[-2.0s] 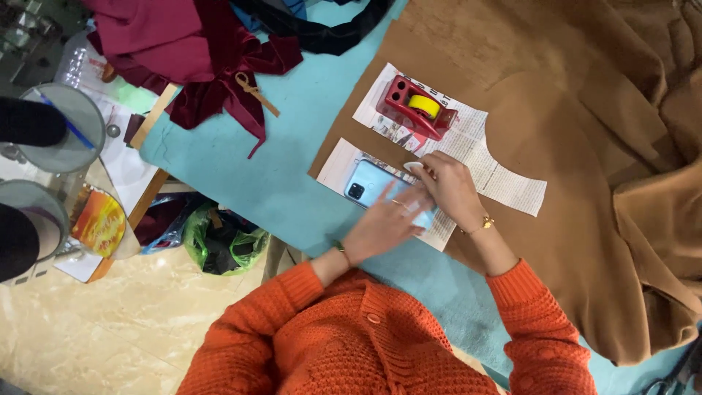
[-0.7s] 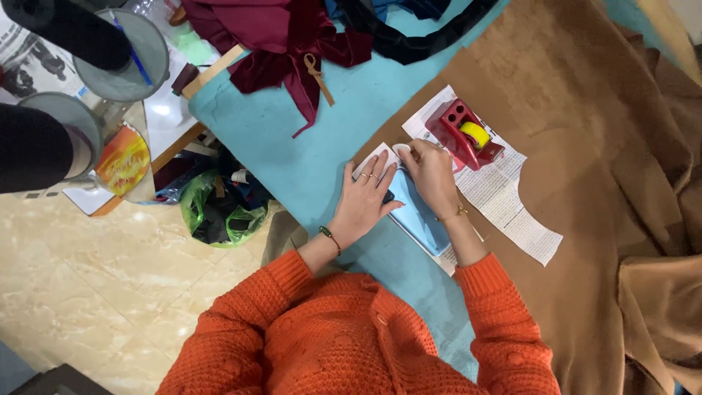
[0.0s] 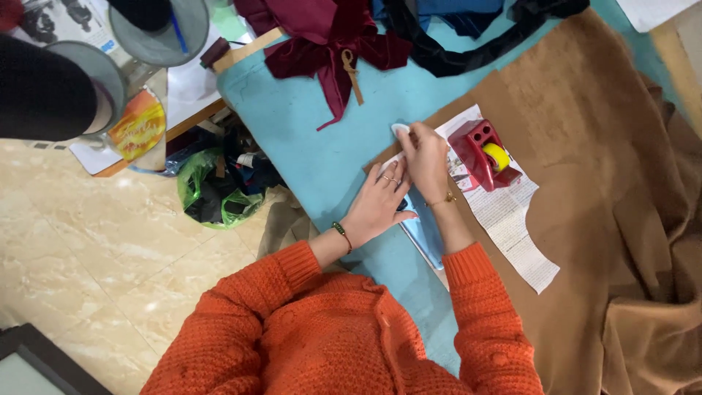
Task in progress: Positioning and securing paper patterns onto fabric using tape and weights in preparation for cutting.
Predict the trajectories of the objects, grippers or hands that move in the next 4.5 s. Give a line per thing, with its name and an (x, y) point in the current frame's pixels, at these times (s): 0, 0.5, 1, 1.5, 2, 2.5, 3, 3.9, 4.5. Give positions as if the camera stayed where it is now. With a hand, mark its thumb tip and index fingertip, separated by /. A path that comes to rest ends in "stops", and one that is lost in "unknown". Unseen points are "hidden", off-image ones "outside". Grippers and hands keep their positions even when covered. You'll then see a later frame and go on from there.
white tailor's chalk: (400, 129) (384, 161) (372, 177) (405, 153) (387, 166) (385, 166) (383, 166) (475, 245) (477, 279)
left hand: (419, 218)/(411, 173) (401, 228)/(397, 189) (398, 227)/(395, 192) (401, 232)/(396, 190) (410, 217)/(404, 175) (409, 219)/(403, 178) (403, 231)/(396, 186) (402, 221)/(399, 185) (407, 191)/(416, 178)
right hand: (398, 131)/(405, 136) (378, 165)/(381, 165) (372, 173)/(380, 179) (412, 150)/(410, 152) (391, 161)/(397, 165) (437, 135)/(436, 140) (387, 165)/(394, 165) (473, 250)/(483, 241) (468, 272)/(492, 267)

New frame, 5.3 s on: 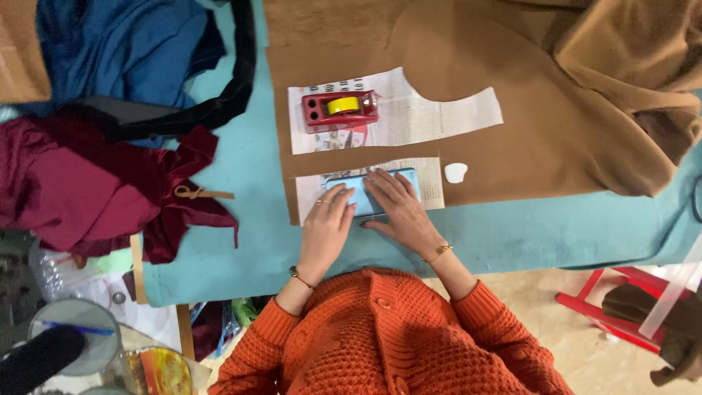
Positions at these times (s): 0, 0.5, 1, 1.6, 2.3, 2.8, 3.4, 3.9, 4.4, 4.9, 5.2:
light blue smartphone: (371, 193) (359, 196) (365, 199) (382, 196) (389, 194) stops
red tape dispenser with yellow tape: (340, 109) (340, 109) (340, 109) (340, 109) (338, 110) (380, 115) (420, 120) (430, 120) (433, 119) (442, 116) (461, 112)
left hand: (353, 205)/(353, 191) (350, 205)/(349, 192) (337, 194)/(333, 179) (336, 173)/(326, 153) (328, 164)/(311, 138) (328, 161)/(310, 136) (328, 160)/(312, 134) (328, 161)/(315, 132) (366, 129)/(357, 107) (366, 125)/(362, 97) (366, 126)/(363, 96)
right hand: (361, 227)/(363, 181) (361, 224)/(363, 172) (364, 227)/(367, 176) (381, 224)/(384, 172) (344, 129)/(340, 86) (388, 134)/(383, 92) (425, 135)/(428, 97) (484, 130)/(496, 102) (450, 132)/(467, 90) (463, 121)/(467, 92) (486, 111)/(485, 86)

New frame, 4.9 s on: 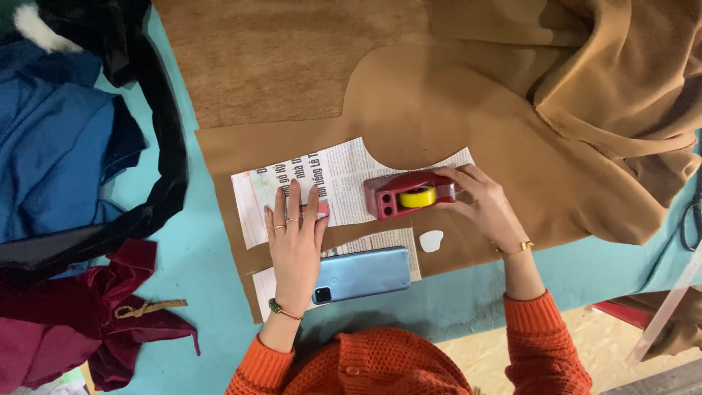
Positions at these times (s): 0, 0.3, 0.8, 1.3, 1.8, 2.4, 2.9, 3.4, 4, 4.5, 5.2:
light blue smartphone: (362, 274) (362, 274) (362, 274) (362, 274) (348, 274) (294, 200) (284, 203) (296, 204) stops
red tape dispenser with yellow tape: (411, 193) (432, 189) stops
left hand: (325, 216)/(316, 187) (326, 215)/(318, 186) (328, 214)/(319, 186) (312, 222)/(298, 197) (252, 227)/(247, 205) (272, 243)/(241, 207) (274, 251)/(232, 204) (277, 254)/(235, 206) (279, 251)/(238, 205) (285, 245)/(243, 201) (282, 241)/(244, 196)
right hand: (433, 206)/(436, 171) (458, 194)/(456, 162) (467, 197)/(467, 160) (392, 262)/(413, 229) (353, 304)/(344, 257) (304, 234)/(294, 185) (292, 237)/(277, 184) (406, 261)/(422, 237) (444, 243)/(466, 219) (458, 201)/(471, 174) (461, 199)/(468, 166)

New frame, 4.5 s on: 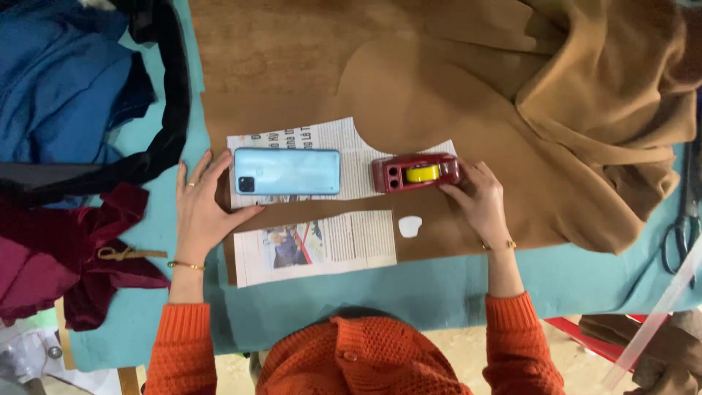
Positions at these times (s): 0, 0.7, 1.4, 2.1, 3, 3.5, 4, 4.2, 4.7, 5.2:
white tailor's chalk: (410, 226) (410, 226) (410, 226) (410, 226) (410, 226) (409, 230) (441, 224) (430, 165) (390, 140) (491, 175)
left hand: (265, 206)/(232, 156) (265, 204)/(235, 155) (268, 201)/(236, 155) (266, 199)/(234, 152) (249, 190)/(227, 160) (345, 233)/(339, 203) (359, 175)/(346, 146) (357, 170)/(348, 139) (356, 170)/(350, 138) (404, 165)/(398, 137)
right hand: (437, 186)/(451, 161) (441, 186)/(450, 155) (440, 189)/(447, 157) (427, 185)/(441, 148) (411, 242)/(424, 221) (399, 238)/(418, 223) (433, 222)/(433, 222) (429, 167)/(428, 160) (390, 142)/(392, 135) (493, 168)/(494, 168)

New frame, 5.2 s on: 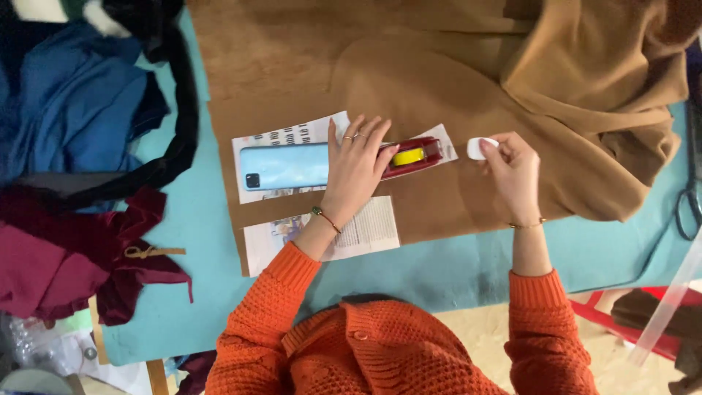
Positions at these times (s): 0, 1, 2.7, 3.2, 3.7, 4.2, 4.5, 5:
white tailor's chalk: (480, 148) hidden (422, 248) (422, 248) (422, 248) (422, 248) (426, 245) (475, 199)
left hand: (397, 147)/(389, 122) (380, 187)/(383, 175) (187, 265)/(177, 247) (203, 264)/(193, 246) (316, 251)/(318, 234) (439, 190)/(439, 159) (468, 165)/(439, 147) (475, 191)/(444, 154)
right hand: (483, 142)/(485, 142) outside/(674, 69) (588, 38)/(586, 16) unknown

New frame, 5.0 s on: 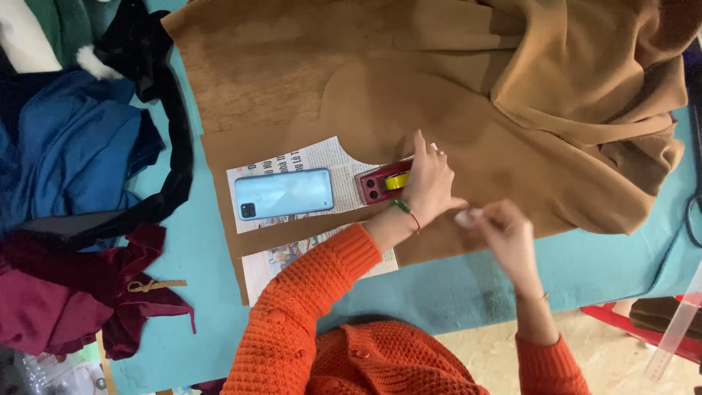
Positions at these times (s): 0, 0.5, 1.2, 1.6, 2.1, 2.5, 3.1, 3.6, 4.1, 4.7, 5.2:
white tailor's chalk: (468, 217) (450, 145) (451, 142) (439, 140) (443, 146) (456, 153) (452, 148) (441, 144) (440, 143) (436, 142) (451, 149)
left hand: (468, 207)/(437, 170) (455, 205)/(434, 178) (462, 207)/(438, 171) (462, 202)/(441, 170) (464, 205)/(442, 172) (463, 199)/(441, 175) (452, 197)/(433, 180) (441, 182)/(434, 172) stops
right hand: (472, 219)/(478, 215) (450, 148)/(457, 138) (449, 144)/(450, 138) (438, 142)/(439, 136) (443, 152)/(443, 155) (458, 155)/(455, 147) (452, 152)/(453, 144) (443, 152)/(443, 146) (447, 155)/(443, 146) (440, 152)/(442, 146) (453, 151)/(453, 146)

